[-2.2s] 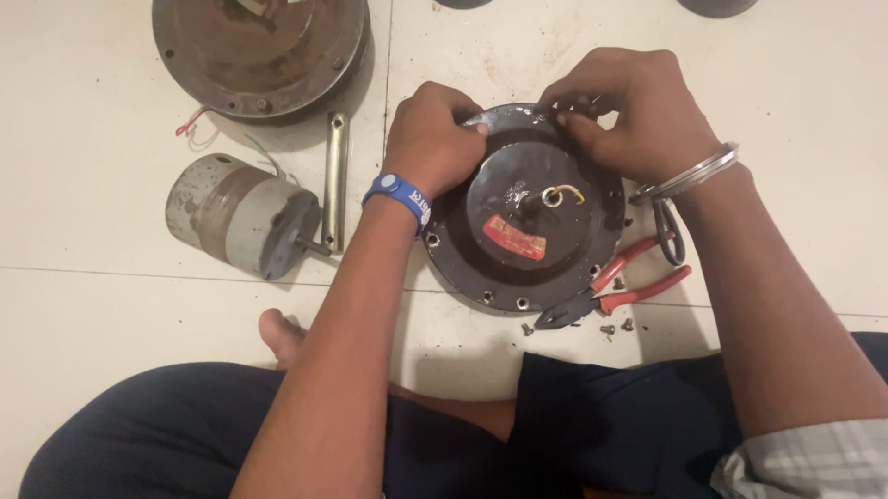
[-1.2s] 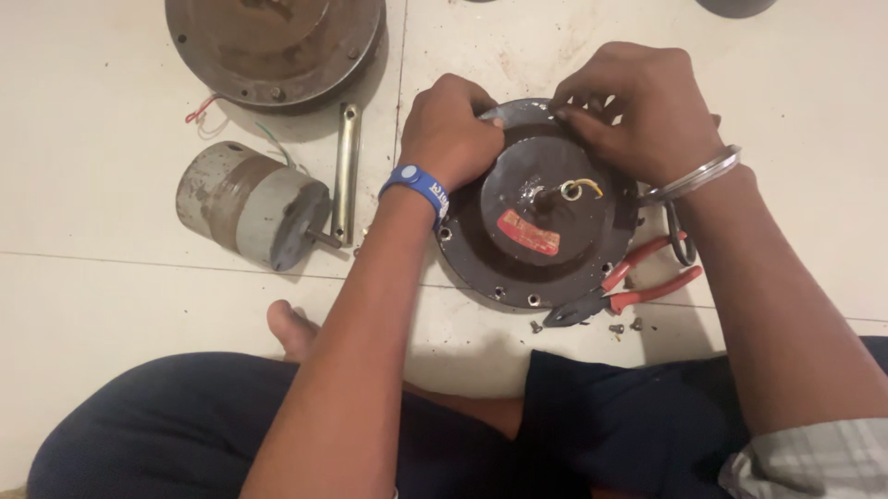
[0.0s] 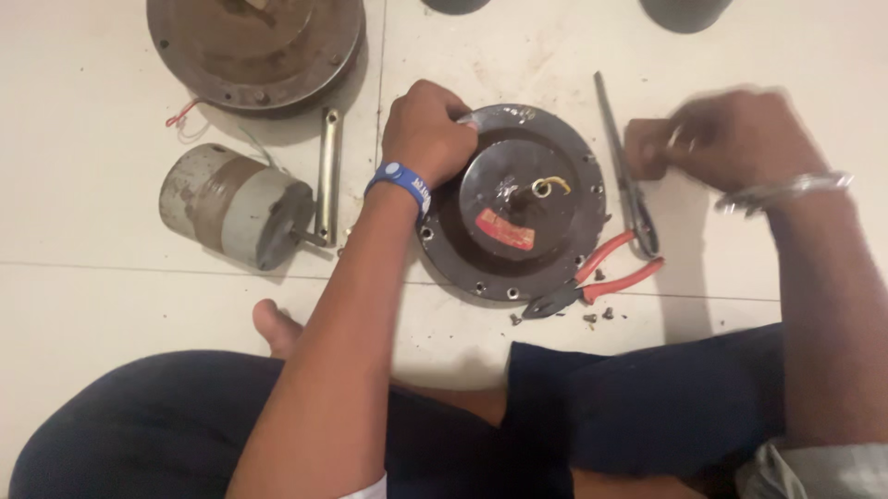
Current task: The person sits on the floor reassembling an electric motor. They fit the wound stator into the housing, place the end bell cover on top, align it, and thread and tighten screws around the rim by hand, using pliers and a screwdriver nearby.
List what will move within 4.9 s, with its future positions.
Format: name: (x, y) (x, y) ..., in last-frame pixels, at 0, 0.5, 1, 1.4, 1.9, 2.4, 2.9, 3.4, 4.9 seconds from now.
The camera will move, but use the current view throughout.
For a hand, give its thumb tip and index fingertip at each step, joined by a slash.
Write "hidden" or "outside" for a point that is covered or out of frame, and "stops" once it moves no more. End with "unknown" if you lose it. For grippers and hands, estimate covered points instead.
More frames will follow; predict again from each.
loop-handled metal screwdriver: (623, 169) (637, 153) (708, 48) (698, 85) (694, 91) (628, 44) (600, 27) (590, 50) (558, 71)
right hand: (652, 155)/(668, 140) (679, 192)/(677, 180) (735, 69)/(753, 46) (716, 96)/(727, 72) (717, 94)/(726, 70) (666, 35)/(664, 35) (653, 25)/(635, 26) (613, 3)/(616, 2) (613, 44)/(592, 49)

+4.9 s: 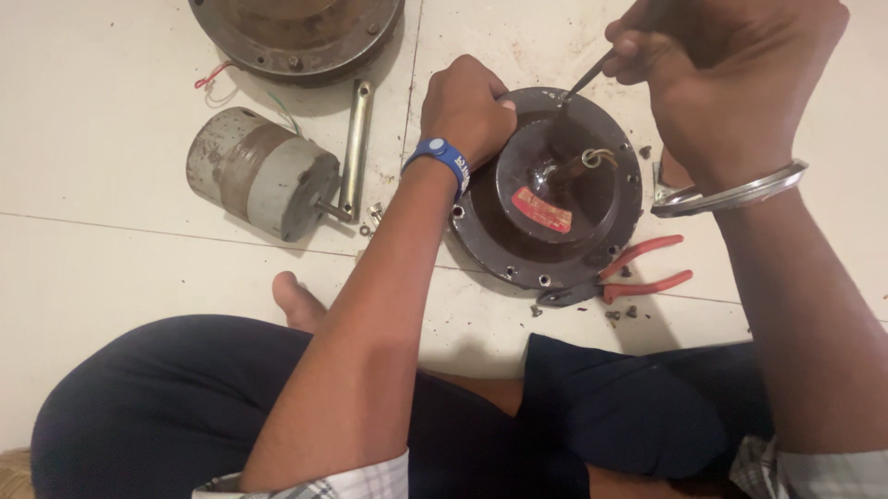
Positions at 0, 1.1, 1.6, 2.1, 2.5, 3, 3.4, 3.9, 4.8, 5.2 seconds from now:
black round motor housing with red label: (547, 190) (542, 191) (533, 189) (531, 188) (529, 185) (524, 182) (527, 179) (527, 177) (535, 177) (535, 176)
loop-handled metal screwdriver: (613, 53) (754, 89) (679, 156) (691, 174) stops
small screw: (641, 212) (641, 212) (641, 212) (641, 212) (635, 212) (628, 211) (603, 269) (623, 220) (612, 235) (609, 237)
left hand: (511, 102)/(506, 99) (509, 105)/(508, 98) (501, 103)/(498, 91) (492, 107)/(488, 97) (488, 102)/(485, 95) (460, 110)/(458, 105) (468, 111)/(462, 99) (475, 110)/(473, 93) (463, 132)/(473, 121) (465, 130)/(472, 115)
right hand: (655, 34)/(633, 38) (749, 65)/(764, 47) (671, 171)/(692, 166) (659, 236)/(667, 228) (630, 201)/(629, 191) (632, 206)/(635, 202) (612, 269)/(608, 252) (630, 219)/(627, 203) (623, 232)/(618, 217) (620, 233)/(613, 223)

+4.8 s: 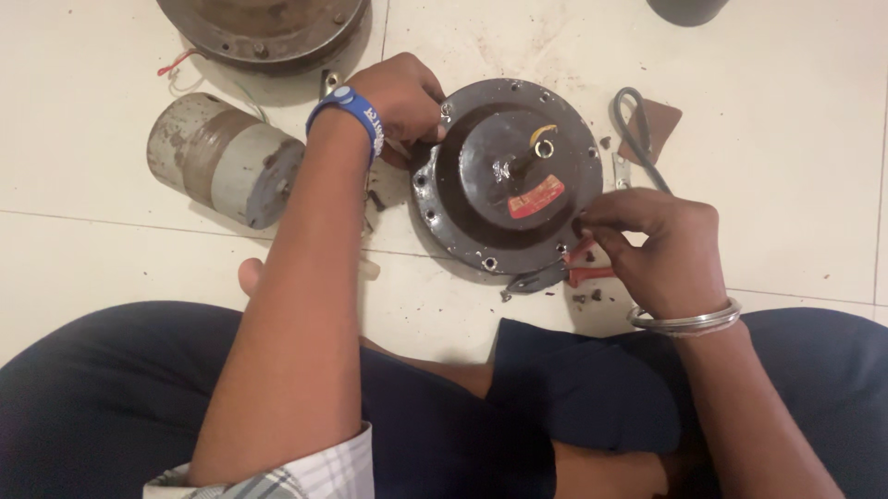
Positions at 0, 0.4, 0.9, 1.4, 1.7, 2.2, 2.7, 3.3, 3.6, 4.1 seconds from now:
left hand: (436, 132)/(447, 121) (439, 130)/(446, 116) (430, 131)/(431, 117) (431, 129)/(431, 123) (432, 128)/(431, 123) (431, 121)/(425, 120) (428, 124)/(423, 122) (425, 125)/(417, 121) (426, 128)/(416, 124) (426, 125)/(430, 129)
right hand: (592, 227)/(587, 213) (590, 229)/(582, 218) (581, 225)/(580, 218) (570, 222)/(595, 227) (575, 216)/(596, 228) (578, 188)/(584, 245) (593, 225)/(587, 211) (572, 206)/(594, 224) (575, 201)/(588, 241) (582, 223)/(583, 220)

